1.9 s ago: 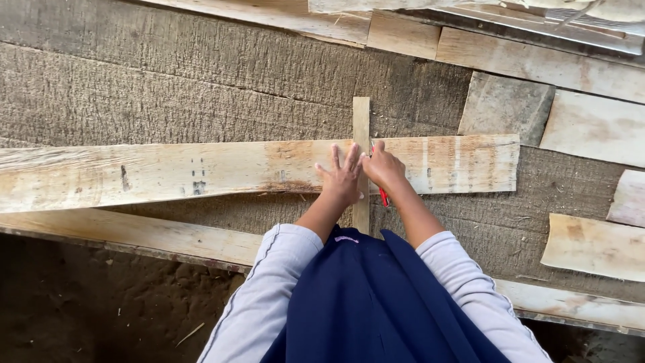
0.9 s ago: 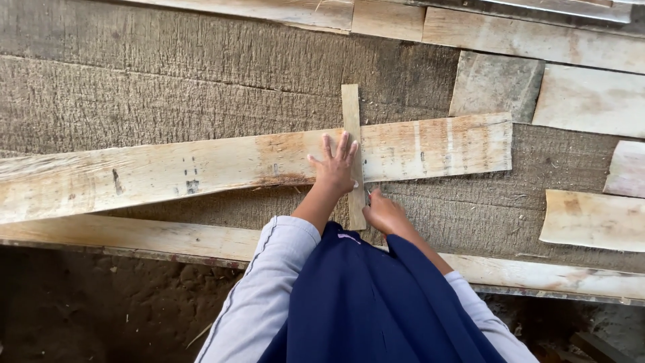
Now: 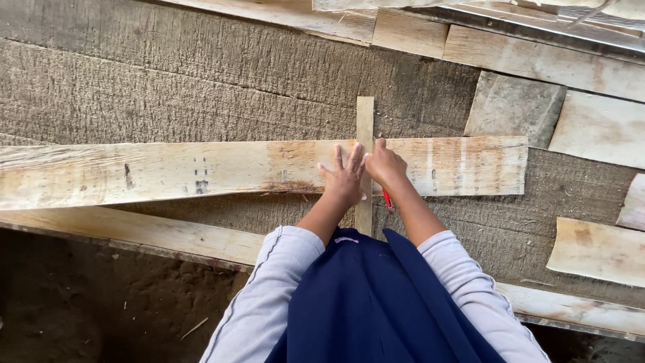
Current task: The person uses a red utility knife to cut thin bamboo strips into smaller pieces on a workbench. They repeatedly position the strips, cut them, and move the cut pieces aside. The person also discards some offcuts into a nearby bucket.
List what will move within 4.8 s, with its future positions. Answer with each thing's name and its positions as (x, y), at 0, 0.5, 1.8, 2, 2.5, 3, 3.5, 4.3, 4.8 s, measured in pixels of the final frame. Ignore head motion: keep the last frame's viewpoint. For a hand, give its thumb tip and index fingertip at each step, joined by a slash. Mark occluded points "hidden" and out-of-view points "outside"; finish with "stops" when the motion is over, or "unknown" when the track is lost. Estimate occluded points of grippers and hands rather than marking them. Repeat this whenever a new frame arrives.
red utility knife: (385, 194) (387, 222) (384, 196) (389, 193) (388, 238) (388, 211) (387, 195) (387, 263) (431, 212)
narrow wooden straightedge: (364, 165) (370, 176) (366, 166) (363, 162) (367, 179) (375, 188) (363, 169) (378, 200) (387, 223)
right hand: (368, 157)/(377, 151) (370, 186)/(377, 180) (365, 156)/(376, 152) (365, 157)/(378, 154) (369, 203)/(374, 196) (372, 173)/(382, 170) (367, 158)/(376, 156) (369, 227)/(378, 219) (442, 196)/(457, 202)

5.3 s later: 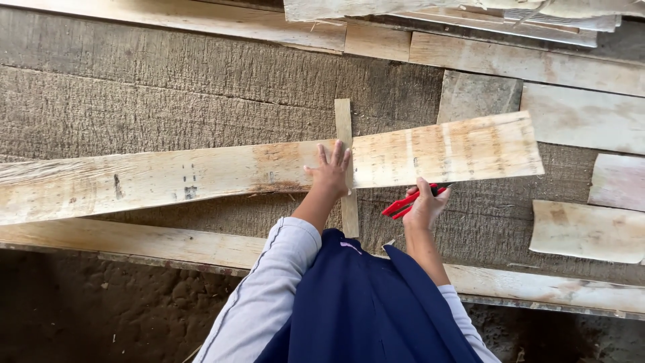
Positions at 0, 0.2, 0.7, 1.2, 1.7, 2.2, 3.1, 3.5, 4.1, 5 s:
red utility knife: (409, 201) (397, 197) (410, 193) (359, 218) (352, 217) (366, 214) (325, 197) (330, 191) (391, 210) (497, 185)
narrow wooden straightedge: (347, 168) (343, 174) (338, 189) (306, 179) (306, 179) (314, 178) (303, 149) (283, 153) stops
long bamboo veneer strip: (171, 176) (172, 178) (172, 179) (168, 181) (157, 185) (162, 185) (162, 156) (144, 111) (158, 126) (158, 126)
short pale bamboo veneer piece: (447, 152) (445, 120) (388, 139) (366, 162) (367, 156) (423, 158) (423, 158) (423, 158) (423, 158) (428, 160)
left hand: (347, 196)/(348, 154) (348, 196)/(348, 154) (349, 195)/(347, 161) (336, 190)/(338, 167) (306, 171)/(298, 154) (349, 172)/(348, 169) (272, 181)/(271, 183) (239, 164)/(228, 164) (354, 173)/(354, 156) (355, 163)/(352, 155)
right hand: (420, 178)/(436, 183) (399, 170)/(414, 164) (414, 187)/(415, 185) (351, 216)/(361, 212) (345, 203)/(354, 203) (358, 210)/(365, 212) (314, 203)/(330, 188) (317, 194)/(330, 184) (379, 191)/(390, 188) (491, 181)/(499, 180)

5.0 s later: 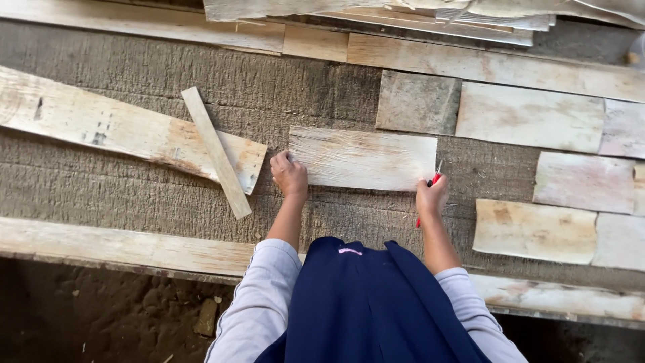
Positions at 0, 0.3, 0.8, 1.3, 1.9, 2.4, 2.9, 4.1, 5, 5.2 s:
red utility knife: (431, 185) (439, 198) (477, 216) (523, 199) (514, 195) (513, 193) (515, 193) (516, 193) (481, 185) (429, 188)
short pale bamboo veneer piece: (362, 159) (369, 163) (410, 170) (454, 166) stops
left hand: (293, 163)/(290, 155) (302, 159)/(295, 150) (335, 164)/(333, 154) (380, 169)/(380, 155) (386, 167)/(381, 154) (386, 166)/(382, 157) (386, 167)/(382, 158) (385, 167)/(381, 159) (378, 173)/(373, 160) (356, 175)/(355, 163)
right hand: (425, 181)/(433, 179) (431, 193)/(442, 192) (467, 202)/(481, 199) (513, 195)/(523, 187) (509, 198)/(510, 197) (510, 197)/(511, 197) (513, 197)/(514, 196) (514, 197)/(514, 197) (468, 190)/(470, 187) (418, 192)/(421, 190)

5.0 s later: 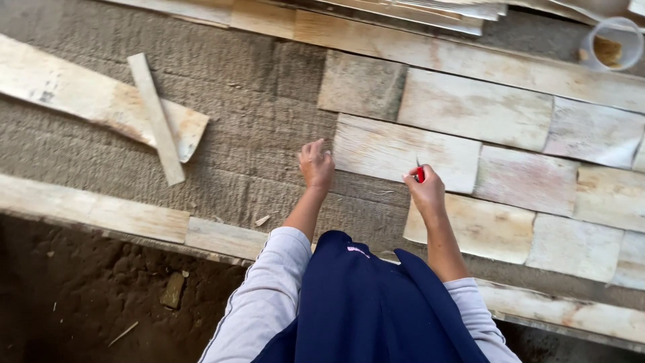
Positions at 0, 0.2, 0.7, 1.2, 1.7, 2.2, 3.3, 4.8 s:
red utility knife: (419, 174) (369, 173) (193, 162) (219, 139) (226, 154) (244, 152) (188, 146) (191, 141)
narrow wooden straightedge: (156, 119) (156, 119) (154, 117) (179, 81) (171, 60) (171, 60) (171, 60) (146, 139)
long bamboo veneer strip: (50, 83) (50, 83) outside (5, 67) (6, 74) (20, 87) (154, 75) (104, 90)
left hand: (327, 156)/(323, 142) (303, 154)/(302, 142) (152, 137)/(138, 131) (159, 135)/(148, 135) (169, 143)/(163, 140) (163, 154)/(150, 145) (53, 100)/(68, 99) (65, 107)/(58, 72)
right hand: (405, 178)/(409, 176) (357, 176)/(362, 175) (175, 172)/(198, 163) (207, 150)/(213, 138) (206, 143)/(216, 147) (230, 162)/(240, 143) (179, 148)/(185, 139) (176, 158)/(195, 149)

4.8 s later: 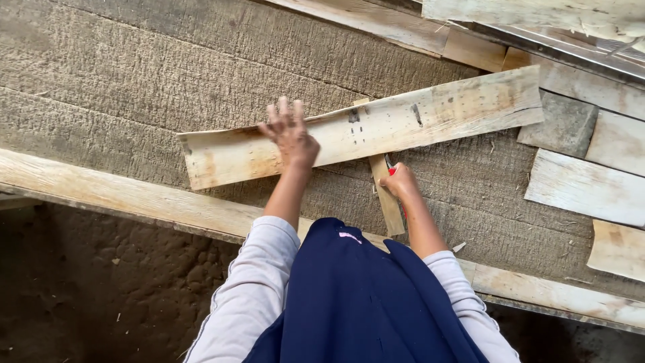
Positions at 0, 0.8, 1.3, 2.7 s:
red utility knife: (392, 170) (438, 200) (447, 184) (415, 184)
narrow wooden straightedge: (381, 173) (406, 197) (430, 139) (405, 153)
long bamboo veneer strip: (373, 128) (360, 118) (372, 141) (357, 151)
left hand: (296, 138)/(300, 103) (319, 153)/(345, 130) (339, 154)/(347, 151) (372, 163)/(376, 126)
right hand: (378, 187)/(389, 177) (434, 218)/(430, 211) (430, 164)/(432, 158) (389, 168)/(406, 149)

